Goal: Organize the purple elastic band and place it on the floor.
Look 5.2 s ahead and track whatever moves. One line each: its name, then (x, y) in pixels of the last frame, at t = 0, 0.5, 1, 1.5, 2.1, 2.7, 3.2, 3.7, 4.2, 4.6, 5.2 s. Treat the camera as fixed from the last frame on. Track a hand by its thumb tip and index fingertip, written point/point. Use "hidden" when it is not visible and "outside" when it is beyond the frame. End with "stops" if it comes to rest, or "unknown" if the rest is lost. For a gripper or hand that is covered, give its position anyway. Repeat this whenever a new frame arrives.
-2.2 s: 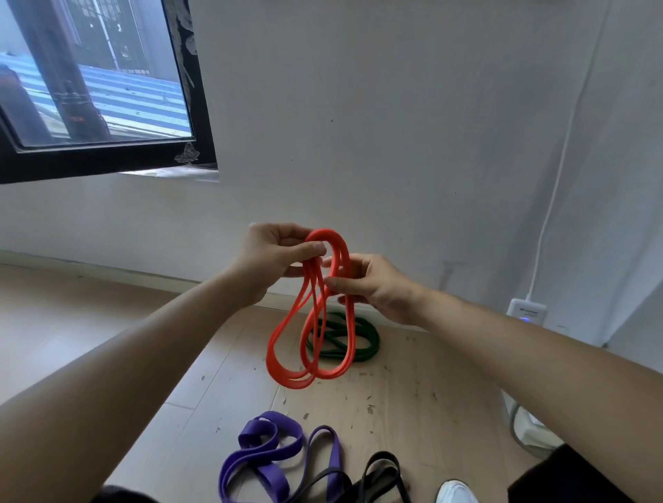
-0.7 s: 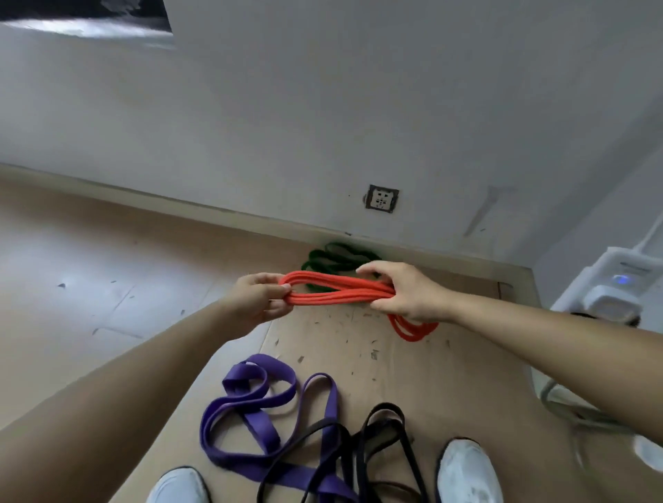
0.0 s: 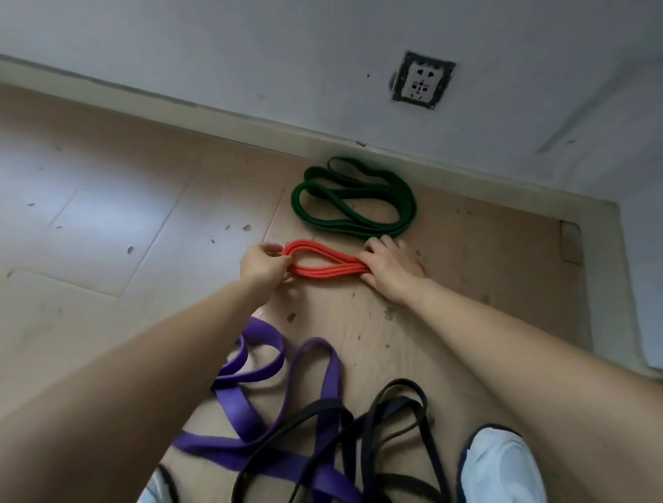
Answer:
orange elastic band: (337, 261) (359, 268) stops
purple elastic band: (271, 415) (248, 432) (250, 483) outside hidden hidden hidden hidden hidden hidden hidden
left hand: (290, 260)/(282, 250) (262, 337)/(259, 310) (229, 418)/(219, 396) outside unknown
right hand: (362, 275)/(358, 259) (348, 341)/(341, 307) (344, 438)/(358, 430) outside unknown

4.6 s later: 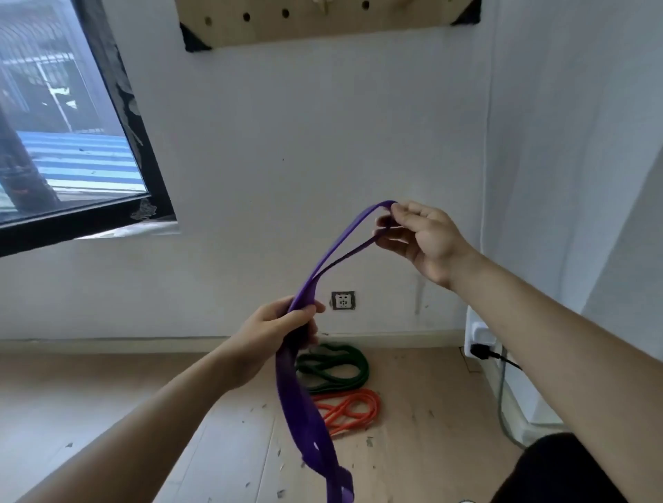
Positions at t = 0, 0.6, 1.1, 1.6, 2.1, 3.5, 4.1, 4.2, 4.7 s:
purple elastic band: (300, 332) (279, 324) (275, 351) (298, 353) (314, 334) (290, 375) (311, 358) (313, 355) (302, 336)
left hand: (313, 313)/(324, 311) (301, 307)/(293, 296) (295, 283)/(292, 280) (297, 281)/(308, 275) (316, 297)/(325, 311) (300, 297)/(302, 292) (318, 328)/(316, 307) (327, 330)/(321, 306) (280, 257)/(279, 259)
right hand: (392, 210)/(381, 213) (390, 224)/(377, 215) (329, 288)/(322, 254) (308, 279)/(303, 271) (326, 236)/(317, 233) (327, 319)/(318, 305) (309, 251)/(308, 246) (317, 234)/(314, 231) (344, 250)/(342, 249)

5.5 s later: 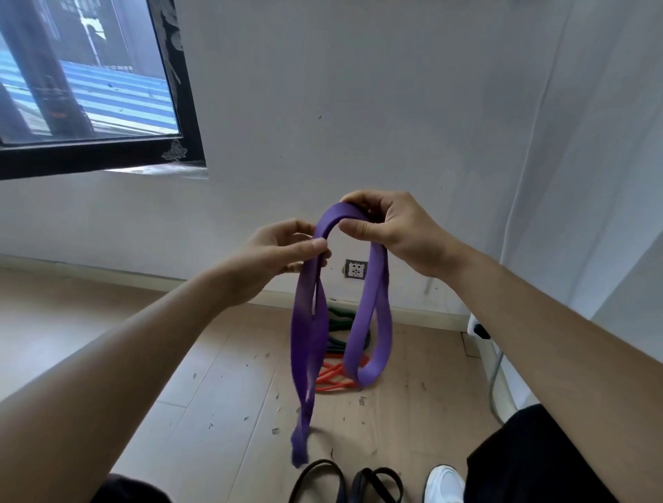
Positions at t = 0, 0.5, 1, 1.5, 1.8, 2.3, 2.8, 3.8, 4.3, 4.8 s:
purple elastic band: (329, 311) (341, 295) (321, 302) (324, 312) (341, 300) (329, 296) (324, 293) (338, 321) (354, 324) (328, 307)
left hand: (325, 246)/(328, 242) (330, 270)/(328, 257) (317, 223)/(319, 209) (331, 235)/(327, 218) (346, 264)/(341, 240) (332, 242)/(314, 224) (320, 228)/(321, 224) (328, 279)/(327, 264) (361, 284)/(357, 263) (322, 237)/(315, 242)
right hand: (340, 226)/(336, 214) (384, 192)/(376, 187) (340, 261)/(337, 251) (331, 214)/(328, 213) (348, 191)/(341, 192) (399, 181)/(385, 193) (355, 269)/(347, 256) (335, 258)/(340, 250) (357, 224)/(356, 224) (370, 251)/(362, 246)

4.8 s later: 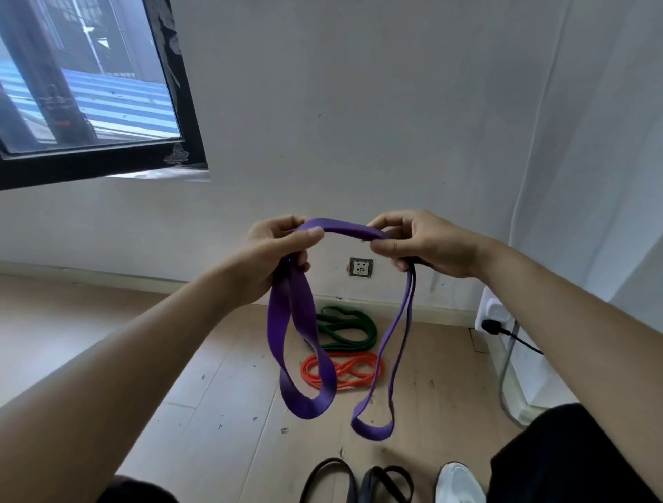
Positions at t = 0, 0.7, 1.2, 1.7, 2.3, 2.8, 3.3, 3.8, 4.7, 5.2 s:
purple elastic band: (331, 306) (332, 322) (335, 319) (337, 320) (335, 329) (353, 322) (347, 318) (352, 315) (352, 324) (349, 328)
left hand: (323, 236)/(317, 241) (338, 240)/(330, 255) (321, 252)/(330, 275) (320, 246)/(329, 256) (328, 253)/(332, 259) (308, 289)/(307, 279) (294, 264)/(305, 282) (282, 292)/(289, 283) (284, 287)/(290, 287) (302, 310)/(310, 284)
right hand: (373, 248)/(365, 244) (333, 263)/(331, 244) (353, 245)/(347, 235) (368, 294)/(358, 277) (330, 273)/(324, 247) (349, 266)/(341, 239) (369, 258)/(360, 240) (373, 241)/(367, 234) (383, 238)/(379, 237) (362, 248)/(355, 235)

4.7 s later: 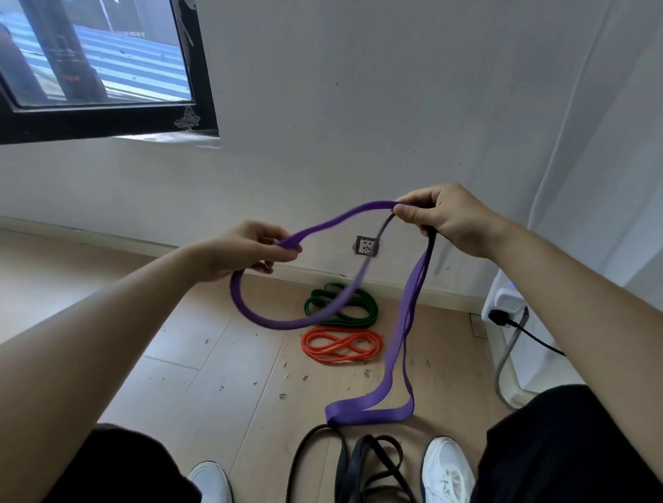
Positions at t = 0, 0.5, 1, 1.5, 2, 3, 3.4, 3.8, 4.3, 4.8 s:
purple elastic band: (357, 296) (354, 299) (341, 295) (324, 277) (320, 255) (377, 273) (370, 279) (347, 268) (369, 262) (345, 247)
left hand: (292, 255)/(298, 256) (308, 279)/(318, 254) (350, 231)/(352, 220) (266, 187)/(276, 181) (279, 270)/(288, 258) (396, 258)/(387, 231) (377, 201)/(376, 195) (364, 212)/(365, 208) (377, 265)/(379, 249) (353, 247)/(354, 236)
right hand: (395, 212)/(391, 211) (373, 220)/(366, 207) (353, 247)/(349, 222) (366, 276)/(361, 260) (358, 183)/(351, 171) (393, 177)/(383, 149) (385, 230)/(381, 209) (381, 181)/(379, 168) (421, 126)/(415, 125) (456, 197)/(452, 185)

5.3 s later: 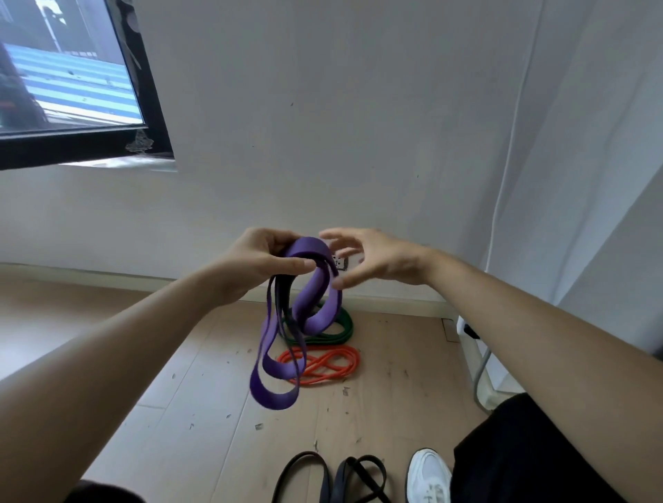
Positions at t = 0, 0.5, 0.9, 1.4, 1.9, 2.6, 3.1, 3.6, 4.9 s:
purple elastic band: (298, 306) (320, 292) (327, 285) (301, 304) (297, 309) (302, 336) (305, 353) (326, 352) (312, 395)
left hand: (317, 271)/(317, 252) (328, 290)/(325, 260) (323, 272)/(325, 250) (314, 280)/(309, 254) (301, 287)/(301, 256) (312, 302)/(310, 268) (315, 345)/(300, 300) (337, 383)/(306, 336) (299, 404)/(298, 391)
right hand: (332, 288)/(320, 243) (333, 250)/(332, 234) (371, 282)/(370, 268) (318, 281)/(315, 265) (319, 285)/(316, 276) (321, 310)/(321, 292) (322, 305)/(307, 288) (354, 310)/(339, 289) (347, 399)/(343, 384)

